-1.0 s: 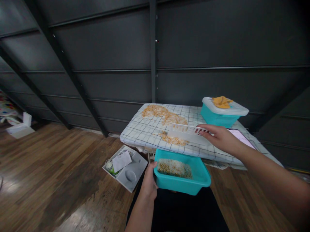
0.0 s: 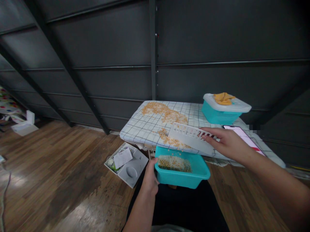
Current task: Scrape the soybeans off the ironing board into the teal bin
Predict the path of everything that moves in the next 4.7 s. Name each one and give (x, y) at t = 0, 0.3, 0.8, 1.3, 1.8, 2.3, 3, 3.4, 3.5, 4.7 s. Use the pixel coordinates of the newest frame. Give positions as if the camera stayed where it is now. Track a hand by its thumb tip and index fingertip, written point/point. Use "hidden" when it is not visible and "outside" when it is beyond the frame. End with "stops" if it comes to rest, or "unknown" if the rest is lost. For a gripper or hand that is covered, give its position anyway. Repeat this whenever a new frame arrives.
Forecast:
white slotted plastic scraper: (192, 139) (192, 138) (193, 140) (191, 135) (159, 118) (165, 126) (171, 130) (172, 132) (173, 132) (181, 137)
loose soybeans and grains: (167, 123) (168, 123) (168, 123) (164, 122) (164, 122) (164, 122) (164, 122) (165, 122) (165, 122) (168, 117)
right hand: (203, 136)/(195, 131) (204, 136)/(196, 131) (204, 138)/(196, 133) (205, 133)/(198, 128) (171, 115)/(165, 113) (174, 123)/(167, 123) (183, 125)/(176, 127) (185, 127)/(178, 128) (186, 127)/(179, 129) (193, 131)/(187, 133)

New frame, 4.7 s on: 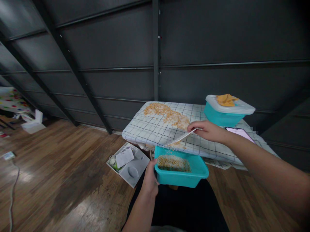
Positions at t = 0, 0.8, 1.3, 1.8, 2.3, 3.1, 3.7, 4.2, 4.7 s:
white slotted plastic scraper: (182, 137) (197, 127) (205, 126) (205, 134) (199, 138) (199, 149) (180, 129) (177, 139) (184, 144)
right hand: (193, 131)/(188, 133) (212, 126)/(204, 122) (219, 126)/(213, 122) (216, 133)/(210, 126) (212, 137)/(204, 129) (213, 150)/(202, 140) (198, 130)/(189, 126) (196, 139)/(186, 137) (204, 145)/(193, 142)

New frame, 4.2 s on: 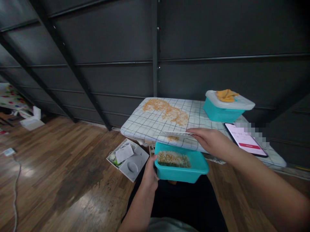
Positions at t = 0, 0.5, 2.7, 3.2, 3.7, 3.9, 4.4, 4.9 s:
white slotted plastic scraper: (175, 135) (182, 139) (208, 158) (195, 131) (184, 110) (184, 112) (185, 117) (185, 118)
open teal plastic bin: (180, 164) (180, 163) (186, 166) (184, 165) (184, 164) (183, 163) (185, 163) (187, 164)
left hand: (156, 155)/(162, 153) (157, 155)/(161, 153) (163, 163)/(167, 154) (160, 163)/(164, 155) (160, 161)/(166, 152) (159, 160)/(164, 153) (162, 159)/(164, 152) (163, 160)/(166, 153)
right hand: (194, 135)/(184, 132) (202, 140)/(191, 138) (215, 174)/(222, 170) unknown

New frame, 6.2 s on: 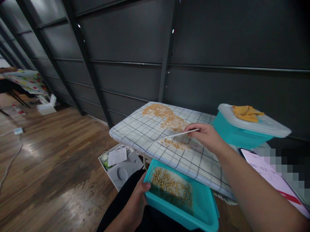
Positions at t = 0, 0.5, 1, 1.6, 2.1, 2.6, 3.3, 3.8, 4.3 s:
white slotted plastic scraper: (176, 135) (179, 137) (203, 130) (204, 134) (193, 138) (187, 140) (184, 144) (184, 144) (171, 135)
open teal plastic bin: (180, 196) (180, 198) (172, 192) (167, 193) (167, 188) (168, 187) (174, 189) (173, 189) (171, 189)
left hand: (151, 182)/(157, 170) (149, 183)/(156, 171) (142, 179)/(148, 168) (135, 178)/(144, 168) (136, 176)/(145, 166) (138, 175)/(148, 165) (143, 173)/(151, 165) (143, 171)/(149, 163) (141, 172)/(148, 164)
right hand: (187, 133)/(184, 133) (194, 132)/(192, 131) (212, 129)/(211, 127) (208, 129)/(213, 131) (198, 135)/(200, 135) (191, 140)/(191, 130) (191, 140)/(188, 137) (190, 140)/(191, 135) (183, 135)/(177, 132)

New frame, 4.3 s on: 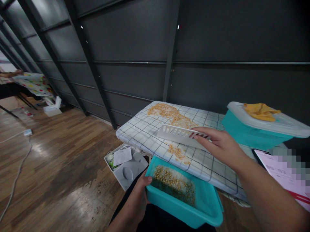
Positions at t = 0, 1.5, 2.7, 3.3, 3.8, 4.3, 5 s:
white slotted plastic scraper: (182, 137) (188, 145) (188, 149) (192, 147) (217, 133) (216, 150) (207, 161)
open teal plastic bin: (183, 193) (182, 197) (183, 196) (185, 198) (187, 197) (187, 198) (181, 200)
loose soybeans and grains: (173, 119) (175, 123) (174, 124) (174, 120) (174, 120) (174, 120) (168, 124)
left hand: (151, 176)/(156, 166) (152, 177)/(157, 167) (152, 177)/(158, 168) (154, 179)/(159, 168) (156, 178)/(161, 168) (156, 178)/(162, 169) (152, 182)/(158, 172)
right hand: (195, 137)/(188, 133) (205, 140)/(200, 141) (206, 143)/(202, 146) (210, 140)/(205, 140) (229, 133)/(222, 128) (228, 151)/(220, 144) (223, 163)/(215, 153)

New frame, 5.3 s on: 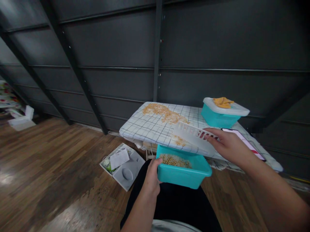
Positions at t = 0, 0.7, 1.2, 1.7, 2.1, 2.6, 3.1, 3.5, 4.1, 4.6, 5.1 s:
white slotted plastic scraper: (195, 137) (196, 142) (187, 131) (180, 131) (181, 136) (186, 139) (175, 131) (179, 144) (188, 114) (192, 113) (189, 116)
right hand: (205, 136)/(199, 132) (210, 144)/(203, 140) (200, 130)/(195, 127) (189, 129)/(183, 128) (195, 136)/(188, 134) (201, 137)/(193, 135) (190, 132)/(183, 130) (198, 145)/(189, 143) (197, 113)/(195, 109) (201, 110)/(200, 106) (198, 113)/(195, 110)

